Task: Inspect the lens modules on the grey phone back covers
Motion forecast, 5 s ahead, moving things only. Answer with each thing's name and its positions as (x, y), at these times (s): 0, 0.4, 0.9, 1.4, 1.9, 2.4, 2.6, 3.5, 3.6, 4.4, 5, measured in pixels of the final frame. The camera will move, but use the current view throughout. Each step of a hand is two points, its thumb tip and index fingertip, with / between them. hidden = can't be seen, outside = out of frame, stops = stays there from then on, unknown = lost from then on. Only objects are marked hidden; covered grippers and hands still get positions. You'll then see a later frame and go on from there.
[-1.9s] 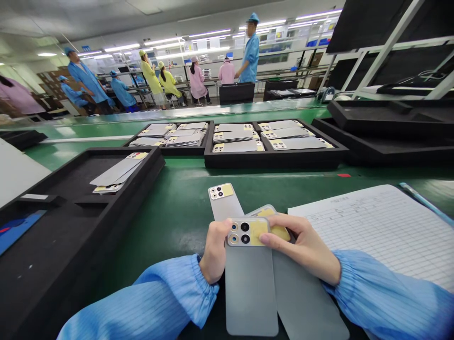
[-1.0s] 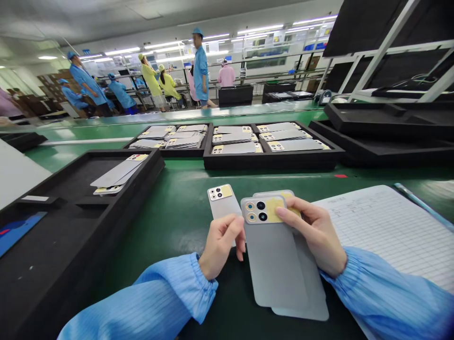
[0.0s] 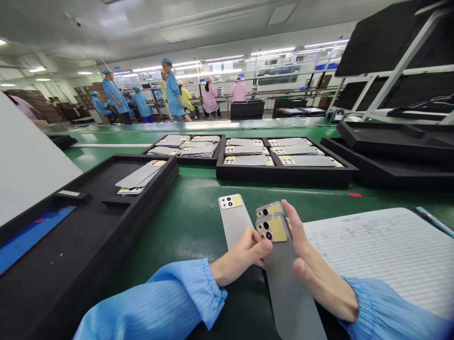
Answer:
stack of grey phone back covers with blue film: (288, 279) (268, 276) (262, 273) (266, 281) (266, 283) (269, 285) (268, 285) (265, 284) (265, 284) (256, 267) (255, 267)
grey phone back cover with blue film: (294, 274) (271, 276) (263, 276) (266, 286) (266, 287) (269, 288) (269, 288) (265, 290) (265, 290) (261, 277) (260, 279)
left hand: (270, 239)/(259, 247) (280, 259)/(284, 241) (263, 232)/(283, 247) (265, 244)/(267, 227) (263, 261)/(271, 237) (270, 267)/(275, 239) (272, 267)/(277, 243) (263, 236)/(268, 238) (262, 236)/(266, 238) (253, 226)/(257, 228) (253, 227)/(257, 228)
right hand: (296, 257)/(285, 203) (270, 317)/(256, 231) (270, 235)/(267, 210) (271, 248)/(265, 218) (275, 240)/(263, 221) (286, 227)/(262, 226) (286, 227)/(261, 226) (285, 226)/(261, 223) (286, 226)/(261, 223) (270, 240)/(256, 238) (269, 245)/(258, 241)

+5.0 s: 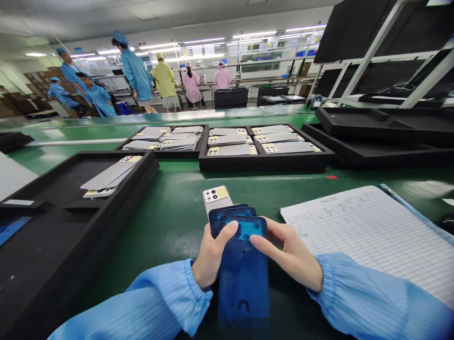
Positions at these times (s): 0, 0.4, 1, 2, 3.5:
grey phone back cover with blue film: (244, 272) (244, 274) (273, 243) (331, 284) (315, 271)
left hand: (236, 220)/(240, 220) (238, 221)/(242, 216) (230, 213)/(239, 213) (233, 213)/(246, 221) (241, 218)/(249, 218)
right hand: (251, 236)/(241, 233) (253, 241)/(243, 235) (277, 203)/(277, 211) (287, 235)/(288, 258) (274, 218)/(277, 232)

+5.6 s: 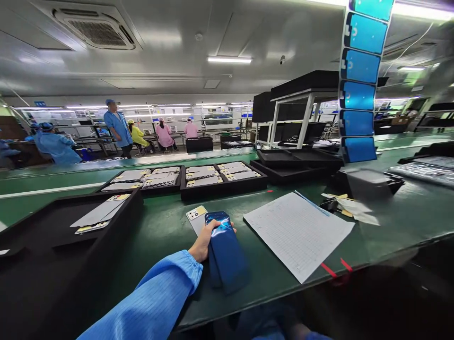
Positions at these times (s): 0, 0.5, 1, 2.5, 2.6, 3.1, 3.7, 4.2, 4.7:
stack of grey phone back covers with blue film: (226, 251) (226, 252) (227, 252) (231, 264) (230, 260) (228, 251) stops
black tweezers: hidden hidden outside (243, 200) (241, 201) (246, 214) (240, 215) stops
left hand: (222, 223)/(231, 222) (223, 223)/(231, 222) (223, 222)/(232, 224) (230, 231)/(241, 238) (227, 230)/(237, 236) (226, 229)/(232, 230) (228, 229)/(230, 224) (229, 229)/(230, 224) (233, 233)/(236, 232)

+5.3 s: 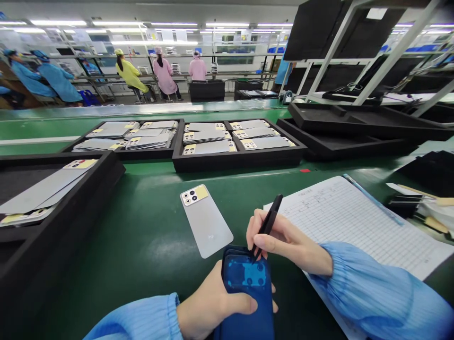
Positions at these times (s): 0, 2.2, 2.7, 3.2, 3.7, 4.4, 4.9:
stack of grey phone back covers with blue film: (245, 300) hidden (234, 276) (235, 287) (238, 293) (238, 290) (228, 288)
black tweezers: (267, 228) (261, 232) (269, 268) (288, 290) (286, 261) (305, 297) (283, 318)
right hand: (253, 238)/(257, 245) (243, 251)/(252, 244) (249, 278)/(252, 269) (250, 270)/(248, 271) (251, 259)/(254, 265) (259, 299)/(260, 296) (256, 332)/(254, 316)

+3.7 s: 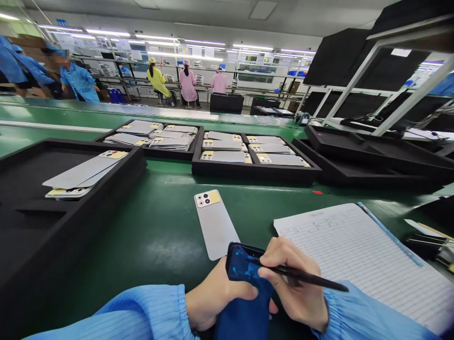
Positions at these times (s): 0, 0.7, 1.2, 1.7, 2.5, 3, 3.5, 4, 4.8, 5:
stack of grey phone back covers with blue film: (245, 298) (246, 294) (236, 291) (235, 303) (232, 302) stops
black tweezers: (298, 274) (318, 307) (292, 326) (294, 238) (286, 242) (282, 242) (279, 241) (278, 240) (278, 239) (281, 233)
left hand: (264, 298)/(270, 272) (242, 293)/(259, 248) (249, 266)/(257, 248) (253, 278)/(262, 263) (255, 278)/(261, 249) (256, 283)/(261, 245) (257, 283)/(262, 246) (256, 283)/(260, 241) (259, 286)/(263, 246) (256, 285)/(263, 249)
right hand: (262, 267)/(265, 272) (272, 301)/(271, 300) (266, 333)/(263, 320) (276, 239)/(270, 240) (267, 245)/(265, 252) (263, 245)/(263, 252) (262, 245)/(261, 253) (261, 245)/(260, 252) (263, 245)/(263, 254) (273, 233)/(274, 243)

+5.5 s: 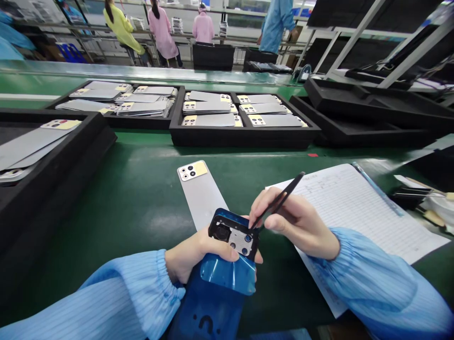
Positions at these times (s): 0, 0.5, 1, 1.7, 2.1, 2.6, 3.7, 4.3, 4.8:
black tweezers: (276, 203) (275, 208) (269, 211) (271, 208) (266, 208) (270, 215) (274, 200) (288, 200) (277, 198)
left hand: (240, 258)/(257, 244) (242, 260)/(256, 240) (242, 268)/(254, 250) (244, 266)/(258, 242) (246, 257)/(257, 229) (242, 244)/(246, 215) (242, 251)/(254, 224) (243, 249)/(251, 222) (243, 251)/(258, 228)
right hand: (267, 220)/(258, 219) (259, 227)/(256, 226) (254, 231)/(254, 231) (255, 223)/(259, 231) (255, 214)/(258, 224) (257, 221)/(259, 234) (259, 206)/(257, 210) (271, 203)/(273, 214) (260, 197)/(267, 209)

